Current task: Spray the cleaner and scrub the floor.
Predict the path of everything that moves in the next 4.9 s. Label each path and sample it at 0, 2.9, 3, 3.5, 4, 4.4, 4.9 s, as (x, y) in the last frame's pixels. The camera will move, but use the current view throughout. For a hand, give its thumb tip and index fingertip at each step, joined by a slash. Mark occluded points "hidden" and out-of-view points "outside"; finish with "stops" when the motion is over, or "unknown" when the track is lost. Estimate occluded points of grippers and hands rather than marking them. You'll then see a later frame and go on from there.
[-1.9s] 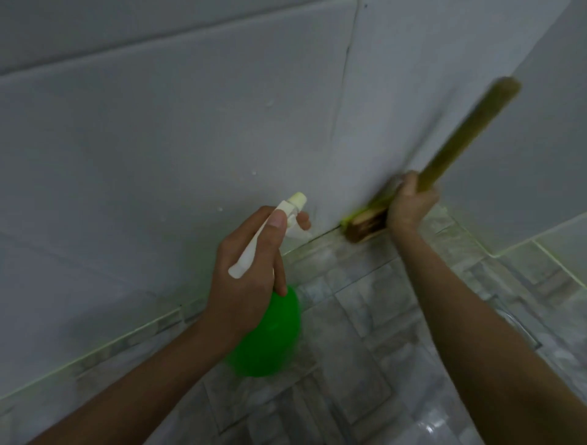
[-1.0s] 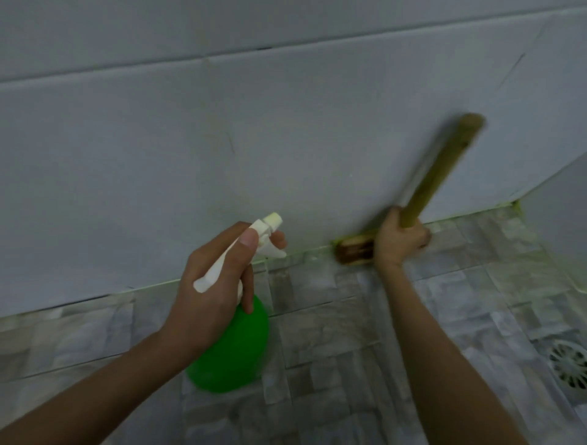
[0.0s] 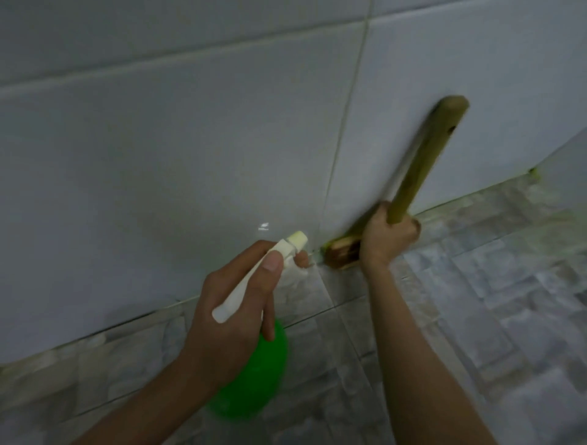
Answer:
green spray bottle with white nozzle: (260, 358) outside outside outside outside outside (169, 440)
wooden-handled scrub brush: (402, 204) (263, 246) (270, 246) (401, 313) (419, 332) (406, 280) (343, 288)
left hand: (272, 250)/(306, 259) (16, 361)/(98, 338) (31, 360)/(110, 329) (130, 338)/(193, 331) (169, 322)/(233, 305) (179, 307)/(233, 309) (171, 303)/(222, 304)
right hand: (383, 201)/(372, 213) (248, 253)/(249, 252) (257, 252)/(252, 267) (409, 311)/(400, 272) (415, 313)/(399, 331) (394, 271)/(400, 280) (334, 287)/(344, 296)

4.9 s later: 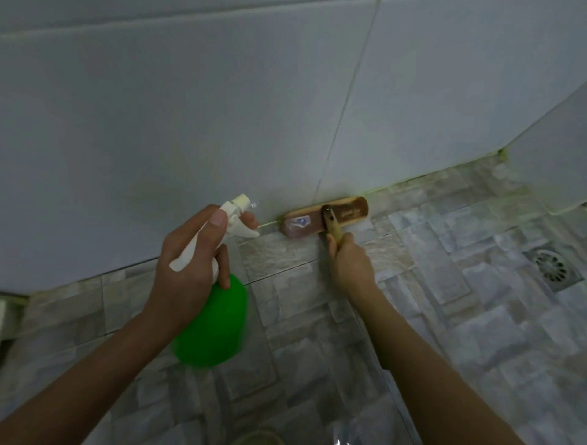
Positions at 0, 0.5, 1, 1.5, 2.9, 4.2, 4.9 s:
green spray bottle with white nozzle: (217, 307) (168, 319) (134, 337) (94, 360) (60, 374) (145, 353) (219, 325)
wooden-handled scrub brush: (338, 237) (309, 282) (272, 246) (266, 286) (270, 252) (274, 252) (390, 210)
left hand: (219, 210)/(252, 219) (162, 216)/(201, 214) (113, 230)/(161, 230) (60, 245)/(117, 241) (28, 247)/(77, 234) (130, 243)/(177, 242) (215, 216)/(250, 218)
right hand: (330, 235)/(337, 245) (301, 285)/(312, 296) (263, 247)/(275, 257) (256, 288)/(268, 299) (260, 254)/(268, 267) (270, 253)/(282, 258) (385, 209)/(391, 222)

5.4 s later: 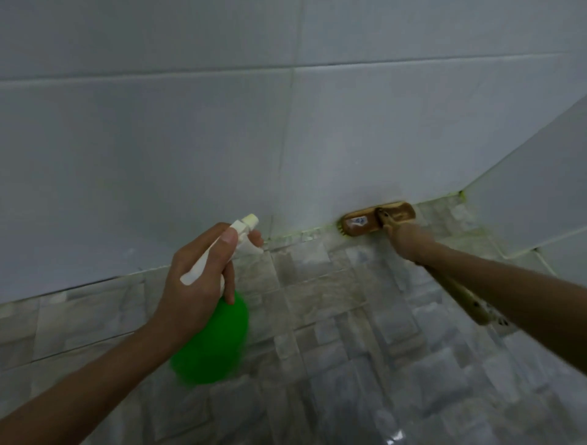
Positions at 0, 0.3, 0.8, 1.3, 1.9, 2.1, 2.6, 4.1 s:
green spray bottle with white nozzle: (218, 326) (283, 310) (350, 299) (360, 280) (338, 281) (324, 288) (314, 315) (316, 279)
wooden-handled scrub brush: (394, 229) (354, 242) (366, 239) (394, 231) (422, 228) (354, 240) (403, 239) (414, 190)
left hand: (230, 228)/(263, 232) (307, 209)/(324, 224) (374, 207)/(391, 220) (382, 207)/(392, 216) (352, 200)/(366, 211) (340, 206)/(362, 217) (336, 220)/(355, 228) (326, 194)/(343, 204)
right hand: (387, 222)/(390, 214) (351, 245)/(352, 255) (364, 246)/(367, 254) (394, 233)/(395, 243) (422, 230)/(424, 245) (357, 248)/(361, 255) (407, 240)/(411, 233) (397, 188)/(400, 202)

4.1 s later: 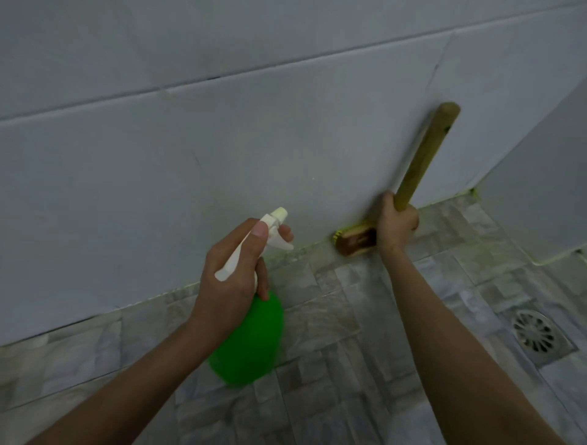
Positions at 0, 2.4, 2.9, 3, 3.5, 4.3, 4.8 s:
green spray bottle with white nozzle: (253, 324) (145, 400) (151, 403) (159, 405) (183, 392) (277, 339) (324, 286)
wooden-handled scrub brush: (404, 195) hidden hidden hidden (358, 210) (410, 195) (424, 201)
left hand: (258, 222)/(289, 229) (162, 256)/(200, 273) (163, 262)/(201, 273) (173, 264)/(211, 275) (195, 256)/(231, 259) (303, 220)/(327, 234) (354, 185)/(373, 208)

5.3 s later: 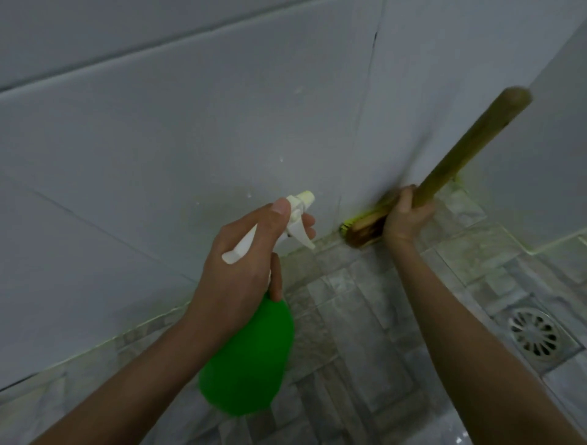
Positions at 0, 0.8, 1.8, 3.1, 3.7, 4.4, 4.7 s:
green spray bottle with white nozzle: (255, 338) (281, 331) (337, 338) (399, 285) (385, 283) (396, 299) (395, 295)
wooden-handled scrub brush: (425, 191) (436, 180) (517, 170) (538, 166) (581, 204) (585, 203) (535, 176)
left hand: (277, 204)/(311, 217) (303, 198)/(333, 211) (363, 204)/(395, 218) (458, 153)/(465, 182) (419, 162)/(440, 177) (437, 180)/(456, 202) (428, 185)/(457, 200)
right hand: (404, 184)/(402, 194) (415, 176)/(407, 187) (489, 168)/(492, 186) (511, 166)/(520, 180) (550, 193)/(550, 208) (555, 200)/(557, 216) (511, 173)/(519, 188)

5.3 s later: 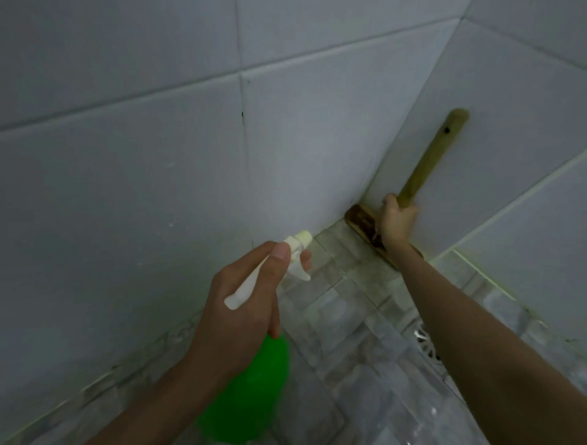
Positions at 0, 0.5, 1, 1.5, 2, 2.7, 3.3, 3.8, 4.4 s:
green spray bottle with white nozzle: (255, 374) (226, 401) (233, 391) (250, 360) (262, 361) (258, 365) (256, 355) (259, 360) (265, 359)
wooden-handled scrub brush: (407, 195) (391, 207) (369, 215) (370, 204) (365, 211) (351, 219) (340, 219) (363, 202) (360, 211)
left hand: (279, 246)/(310, 252) (246, 265)/(287, 272) (253, 264)/(290, 268) (256, 261)/(290, 263) (270, 261)/(305, 264) (269, 257)/(301, 259) (262, 254)/(294, 258) (270, 257)/(303, 260) (280, 252)/(311, 260)
right hand: (385, 198)/(391, 208) (367, 206)/(370, 223) (348, 213)/(348, 226) (354, 201)/(350, 213) (361, 212)/(357, 210) (339, 222)/(340, 223) (330, 228)/(338, 220) (351, 212)/(353, 212) (346, 216)/(345, 221)

